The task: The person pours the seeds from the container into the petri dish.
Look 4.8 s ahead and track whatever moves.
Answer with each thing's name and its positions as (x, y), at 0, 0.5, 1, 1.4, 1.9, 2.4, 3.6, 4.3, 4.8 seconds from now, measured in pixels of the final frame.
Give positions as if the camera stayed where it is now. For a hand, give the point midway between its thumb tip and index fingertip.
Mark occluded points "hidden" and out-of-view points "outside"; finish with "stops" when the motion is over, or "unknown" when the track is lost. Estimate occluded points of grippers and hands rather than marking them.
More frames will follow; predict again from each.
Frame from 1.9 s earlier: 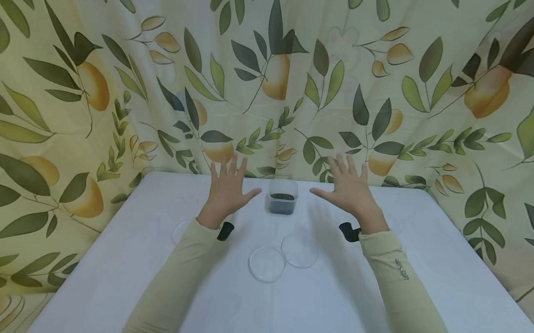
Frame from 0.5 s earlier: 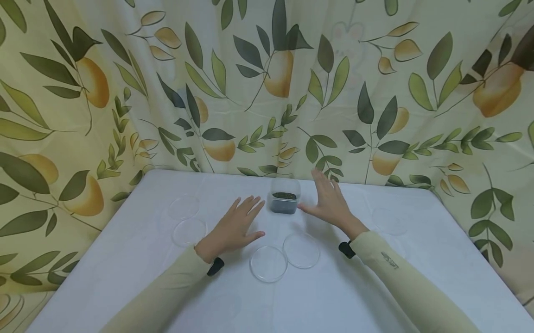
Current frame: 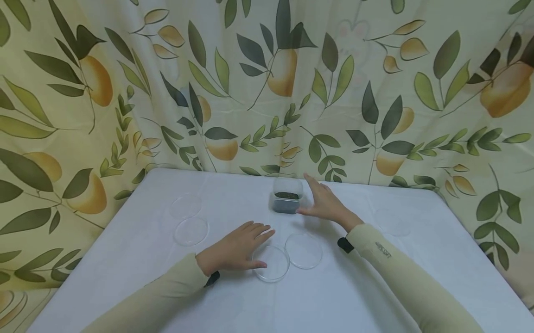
clear plastic seed container: (286, 196) (286, 196) (286, 196) (286, 195) (286, 195) (286, 194) (295, 191) (304, 191) (306, 196)
left hand: (280, 247) (277, 256) stops
right hand: (310, 192) (309, 191) (306, 192) (305, 194) (302, 194) (302, 195) (311, 192) (320, 193) (323, 198)

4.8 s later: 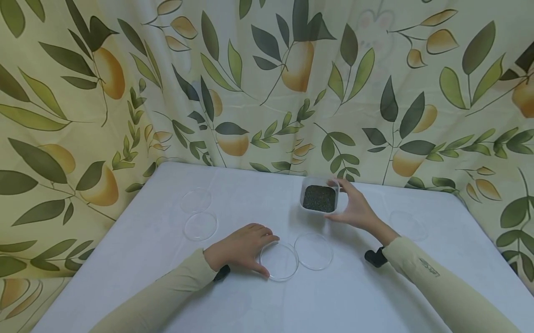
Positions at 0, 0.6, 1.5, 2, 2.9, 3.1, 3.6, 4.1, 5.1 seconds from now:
clear plastic seed container: (320, 196) (316, 208) (309, 219) (308, 221) (303, 226) (302, 226) (301, 227) stops
right hand: (336, 198) (334, 209) (327, 218) (327, 219) (322, 225) (322, 225) (321, 225) (319, 227) (316, 228)

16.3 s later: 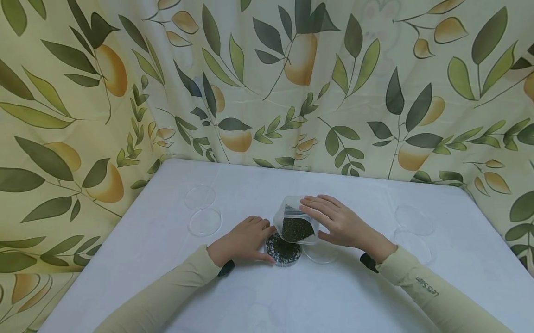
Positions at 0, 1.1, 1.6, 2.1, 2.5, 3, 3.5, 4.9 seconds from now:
clear plastic seed container: (296, 221) (297, 212) (298, 210) (297, 210) (298, 211) (298, 211) (299, 212) (317, 193)
right hand: (317, 221) (317, 211) (318, 210) (317, 211) (317, 211) (317, 211) (318, 210) (336, 192)

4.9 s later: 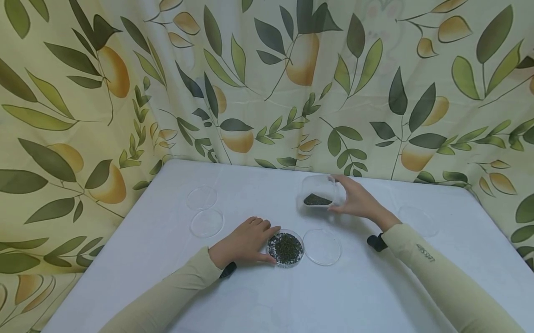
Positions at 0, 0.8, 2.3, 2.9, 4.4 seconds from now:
right hand: (339, 193) (347, 193) (355, 196) (341, 228) (335, 242)

